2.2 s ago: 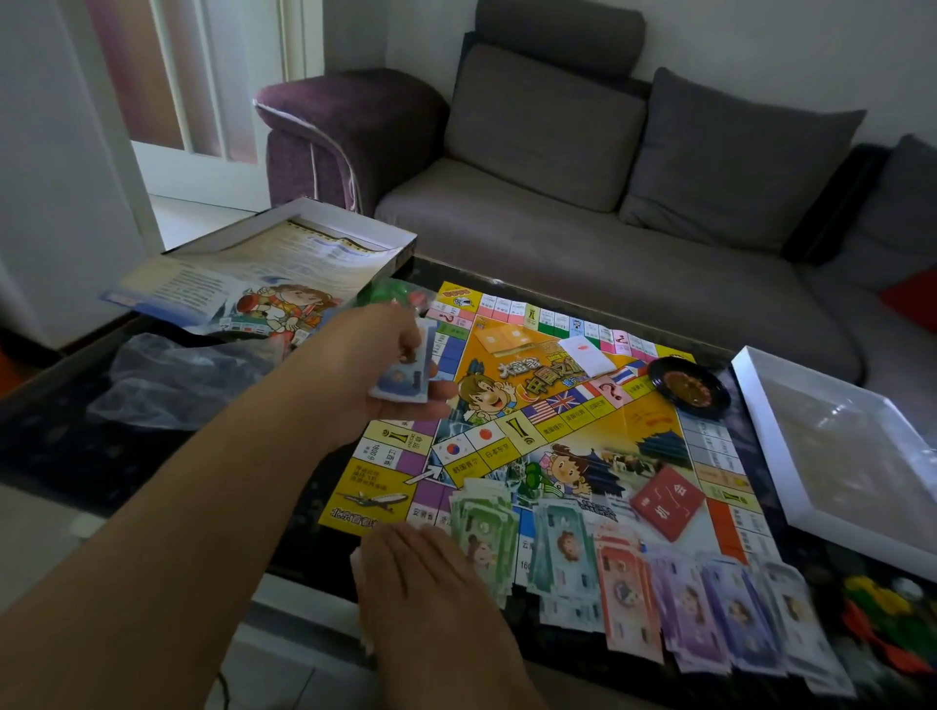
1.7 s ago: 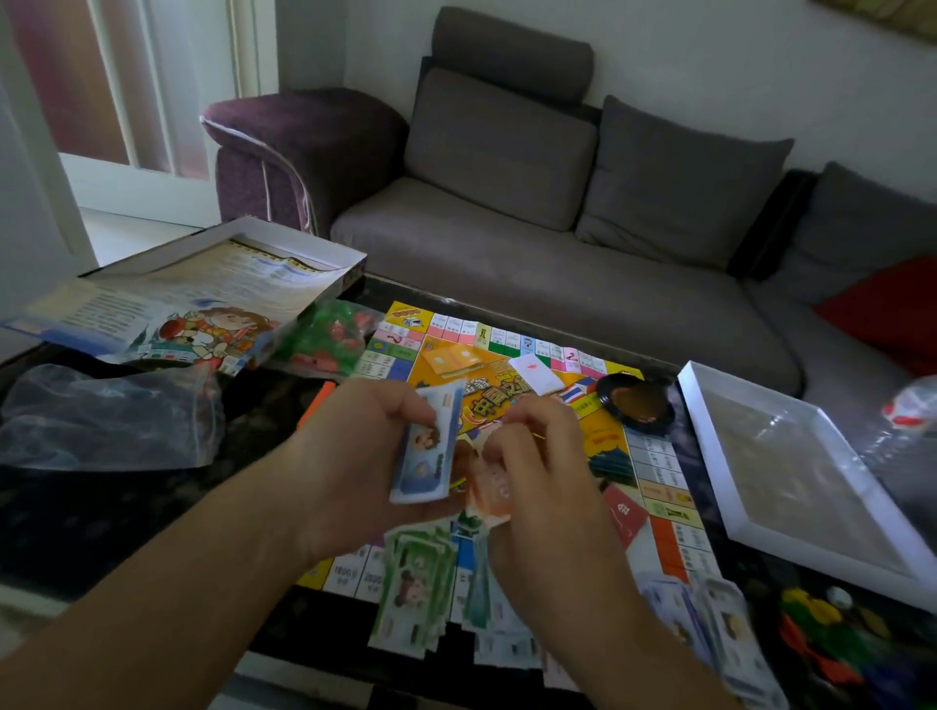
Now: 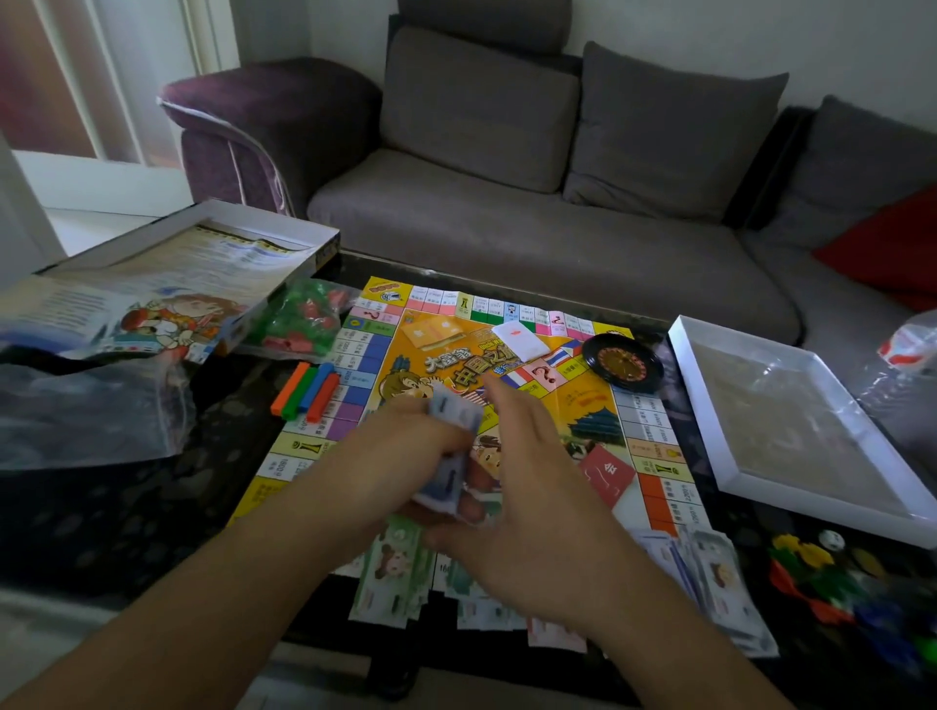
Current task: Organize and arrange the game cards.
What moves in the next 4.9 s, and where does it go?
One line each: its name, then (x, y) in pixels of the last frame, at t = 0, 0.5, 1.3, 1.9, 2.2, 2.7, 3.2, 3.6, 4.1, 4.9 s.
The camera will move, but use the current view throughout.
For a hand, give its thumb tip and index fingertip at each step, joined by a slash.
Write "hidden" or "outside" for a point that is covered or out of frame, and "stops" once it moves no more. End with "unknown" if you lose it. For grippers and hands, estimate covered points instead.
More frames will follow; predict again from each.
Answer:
light blue play money stack: (448, 451) (374, 401) (428, 434) (478, 429) (484, 446) (493, 479) (493, 496) (412, 436) (418, 429) (493, 461)
green play money stack: (392, 571) (368, 580) (486, 461) (513, 423) (489, 371) hidden hidden hidden hidden hidden
teal play money stack: (476, 597) (476, 597) (476, 597) (476, 597) (476, 597) (476, 597) (476, 597) (492, 558) (437, 666) (563, 453)
left hand: (477, 426)/(476, 436) (393, 381)/(401, 383) (438, 415)/(474, 416) (471, 416)/(484, 402) (525, 437)/(512, 416) (520, 500)/(548, 502) (508, 468)/(516, 469) (431, 402)/(454, 409) (434, 395)/(451, 400) (504, 438)/(537, 429)
right hand: (420, 526)/(480, 369) (347, 628)/(361, 490) (531, 527)/(498, 452) (483, 435)/(515, 399) (506, 442)/(489, 446) (443, 552)/(497, 360) (470, 542)/(469, 392) (472, 569)/(488, 452) (446, 683)/(419, 604) (595, 491)/(564, 445)

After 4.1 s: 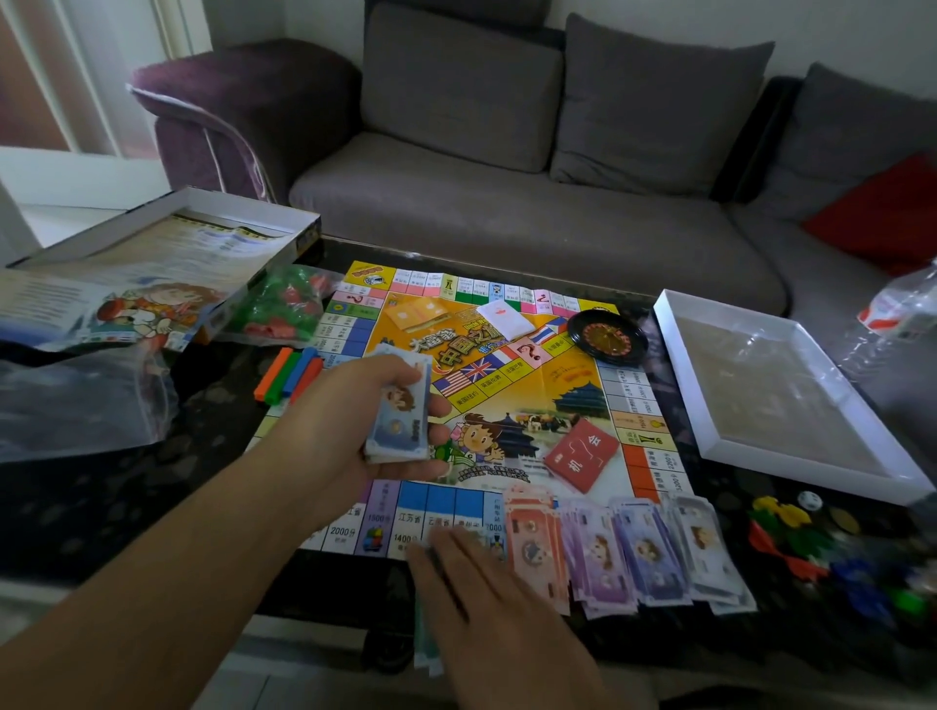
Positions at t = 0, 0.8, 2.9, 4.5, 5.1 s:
light blue play money stack: (400, 405) (472, 432) (516, 475) (526, 462) (545, 443)
teal play money stack: (426, 632) (548, 417) hidden hidden hidden
red play money stack: (536, 549) (536, 549) (536, 549) (578, 456) (615, 433)
left hand: (415, 371)/(432, 376) (483, 409)/(516, 400) (534, 457)/(549, 460) (529, 434)/(556, 428) (571, 433)/(546, 386)
right hand: (436, 649)/(408, 576) (575, 459)/(544, 415) (473, 524)/(498, 386) (531, 514)/(544, 406) (555, 472)/(557, 459)

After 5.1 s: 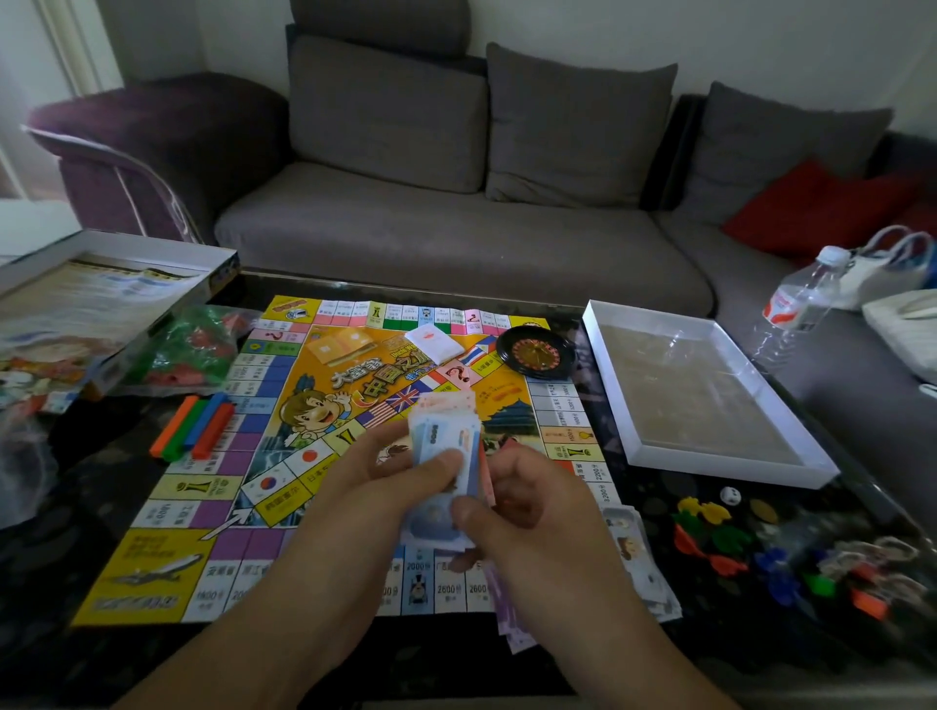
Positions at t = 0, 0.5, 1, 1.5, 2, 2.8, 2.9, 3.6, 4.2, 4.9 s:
light blue play money stack: (442, 476) (451, 502) (460, 530) (404, 487) (400, 485) (445, 499) (448, 501) (439, 509) (472, 561) (456, 503)
lilac play money stack: (511, 618) (511, 610) (512, 603) (512, 596) (464, 644) (496, 527) (490, 547) hidden hidden hidden
indigo play money stack: (582, 551) (582, 551) (582, 551) (582, 551) (582, 551) (582, 551) (582, 551) (582, 551) (582, 551) (562, 569)

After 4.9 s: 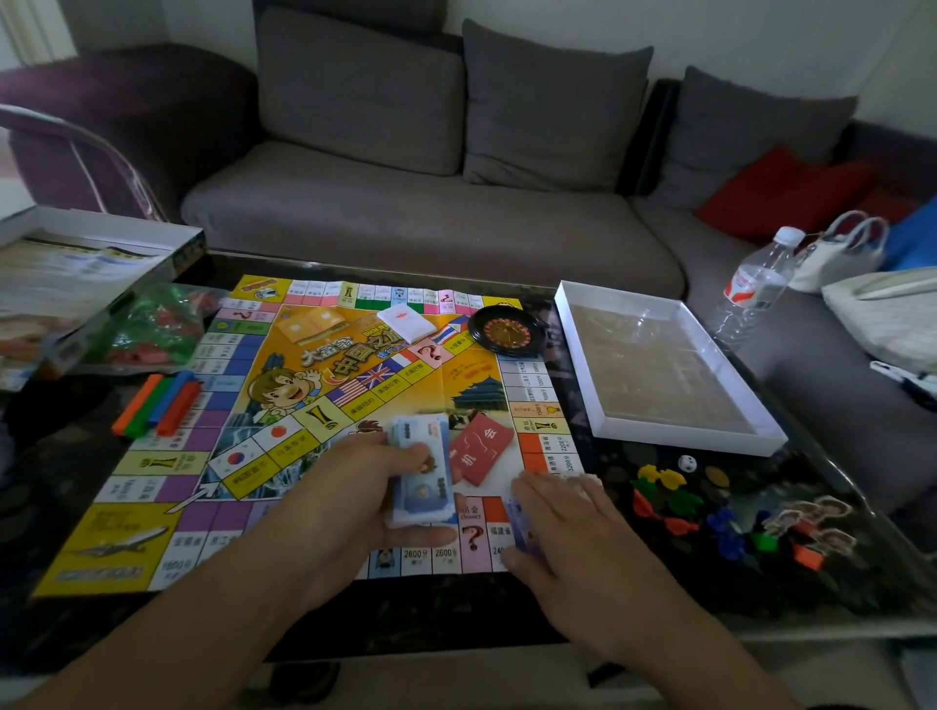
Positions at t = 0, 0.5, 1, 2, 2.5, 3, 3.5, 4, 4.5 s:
light blue play money stack: (420, 471) (413, 473) (421, 468) (423, 476) (452, 516) (449, 499) (452, 504) (468, 513) (430, 454)
indigo play money stack: (521, 530) (505, 614) (504, 461) (445, 541) hidden hidden hidden hidden hidden
left hand: (428, 450)/(437, 449) (417, 449)/(436, 445) (429, 445)/(454, 430) (473, 453)/(506, 459) (463, 531)/(461, 541) (471, 482)/(483, 471) (479, 480)/(491, 475) (497, 486)/(515, 474) (442, 420)/(468, 403)
right hand: (497, 540)/(507, 467) (528, 704)/(505, 593) (504, 532)/(501, 451) (434, 489)/(408, 488) (403, 585)/(433, 414) (467, 562)/(488, 414) (527, 616)/(561, 491) (615, 642)/(565, 533) (453, 506)/(433, 440)

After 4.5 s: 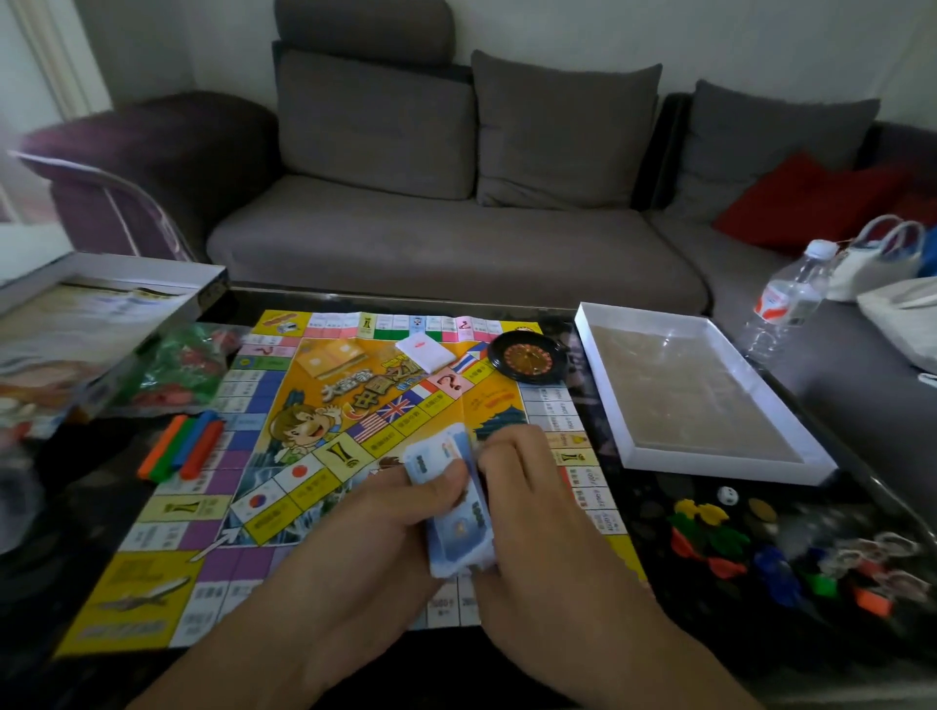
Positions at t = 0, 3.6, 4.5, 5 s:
light blue play money stack: (452, 501) (418, 510) (297, 415) (291, 416)
left hand: (464, 467)/(490, 444) (405, 435)/(462, 481) (298, 567)/(281, 521) (321, 506)/(317, 502)
right hand: (478, 555)/(456, 485) (365, 588)/(413, 504) (247, 444)/(283, 418) (378, 467)/(368, 492)

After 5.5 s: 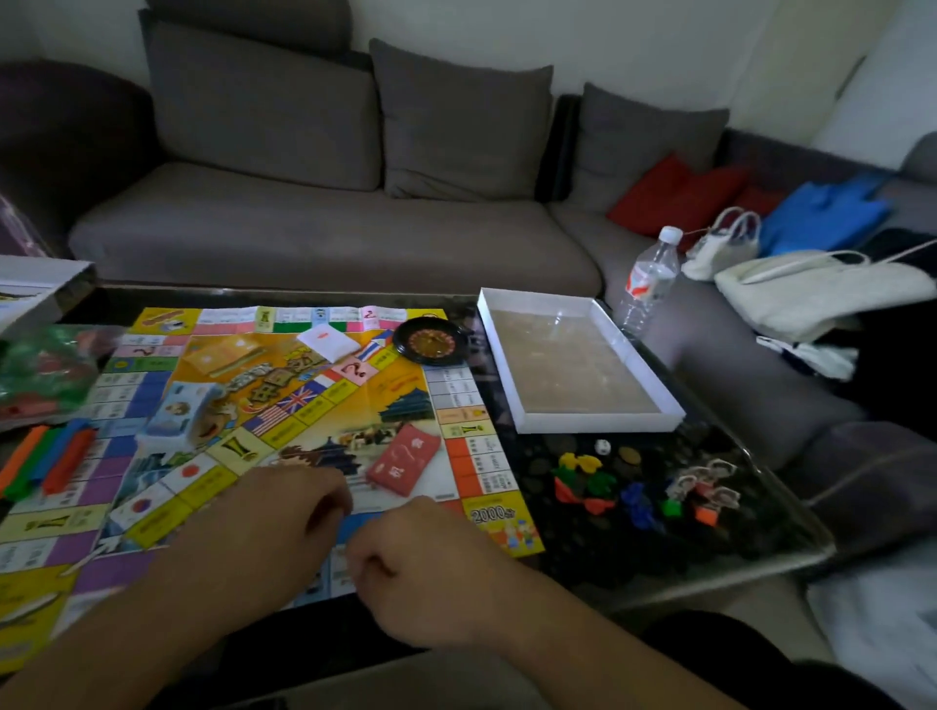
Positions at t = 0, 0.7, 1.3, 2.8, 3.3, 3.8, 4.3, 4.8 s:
bunch of cartoon character standees: (701, 490) (701, 490) (706, 492) (384, 477) (243, 412) (152, 376) (130, 390) (239, 415)
small black roulette wheel: (430, 341) (430, 341) (430, 341) (430, 341) (426, 335) (404, 340) (276, 459) (284, 452)
left hand: (339, 502)/(353, 513) (446, 497)/(461, 503) (452, 522)/(463, 532) (443, 493)/(462, 461) (286, 414)/(299, 417) (208, 388)/(206, 386) (168, 387)/(185, 392) (262, 417)/(285, 423)
right hand: (370, 559)/(378, 587) (550, 512)/(545, 528) (700, 516)/(696, 444) (379, 449)/(379, 402) (393, 360)/(447, 303) (377, 369)/(422, 315) (245, 518)/(293, 402) (326, 421)/(312, 398)

